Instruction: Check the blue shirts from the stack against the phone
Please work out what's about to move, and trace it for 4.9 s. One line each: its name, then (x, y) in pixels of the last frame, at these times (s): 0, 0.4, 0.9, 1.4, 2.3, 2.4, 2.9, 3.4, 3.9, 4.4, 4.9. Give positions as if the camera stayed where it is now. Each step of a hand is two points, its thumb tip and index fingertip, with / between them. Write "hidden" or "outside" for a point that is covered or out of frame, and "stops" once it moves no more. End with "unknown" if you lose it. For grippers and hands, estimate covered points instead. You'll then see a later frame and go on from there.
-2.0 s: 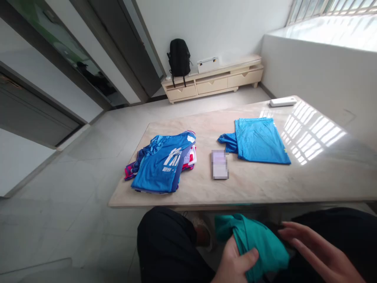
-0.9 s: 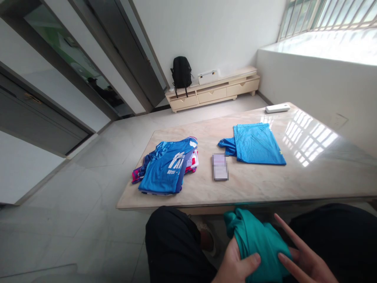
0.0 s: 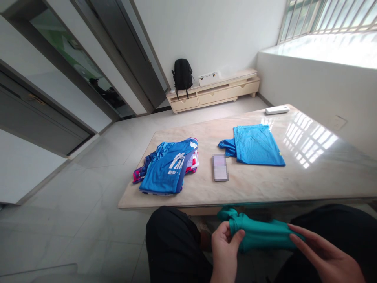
teal green jersey: (262, 234) (269, 234) (271, 209) (259, 145) (253, 145) stops
left hand: (246, 229)/(241, 230) (248, 243)/(249, 225) (251, 187)/(252, 183) (246, 115)/(246, 114) (185, 161)/(188, 160) (182, 161)/(182, 158) (186, 165)/(181, 159) (183, 163)/(182, 159) stops
right hand: (292, 235)/(289, 226) (297, 245)/(286, 224) (304, 197)/(299, 192) (269, 113)/(268, 112) (227, 171)/(223, 165) (228, 171)/(224, 167) (229, 173)/(224, 168) stops

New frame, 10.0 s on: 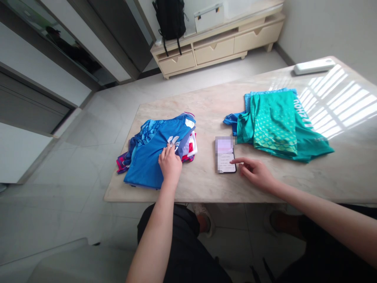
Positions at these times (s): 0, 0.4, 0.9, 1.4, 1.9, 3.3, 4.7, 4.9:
blue jersey with white lettering: (154, 151) (154, 151) (154, 151) (154, 151) (154, 151) (155, 151) (161, 236) (166, 231)
left hand: (174, 156)/(174, 145) (174, 156)/(174, 145) (174, 156)/(175, 145) (174, 156)/(175, 145) (174, 155)/(175, 145) (172, 153)/(175, 145) (123, 241)/(128, 225) (161, 226)/(155, 208)

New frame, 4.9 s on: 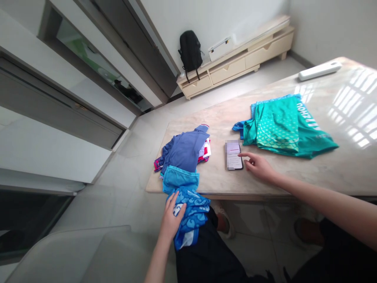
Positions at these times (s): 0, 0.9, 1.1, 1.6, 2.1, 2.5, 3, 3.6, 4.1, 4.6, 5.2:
left hand: (184, 203)/(180, 192) (179, 215)/(180, 216) stops

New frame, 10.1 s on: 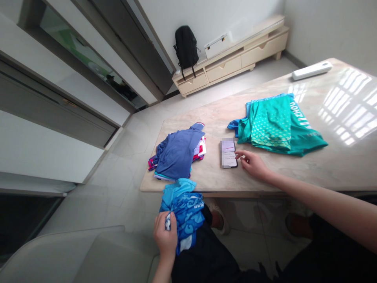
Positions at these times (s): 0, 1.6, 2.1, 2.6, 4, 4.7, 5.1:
blue jersey with white lettering: (183, 212) (187, 226) (192, 212) (193, 213) (195, 214) (194, 222) (195, 221)
left hand: (172, 214)/(173, 215) (177, 188)/(180, 189) (169, 183)/(173, 186) (174, 199)/(176, 191) (180, 205)/(184, 194) (183, 224)/(189, 212) (181, 219)/(188, 211)

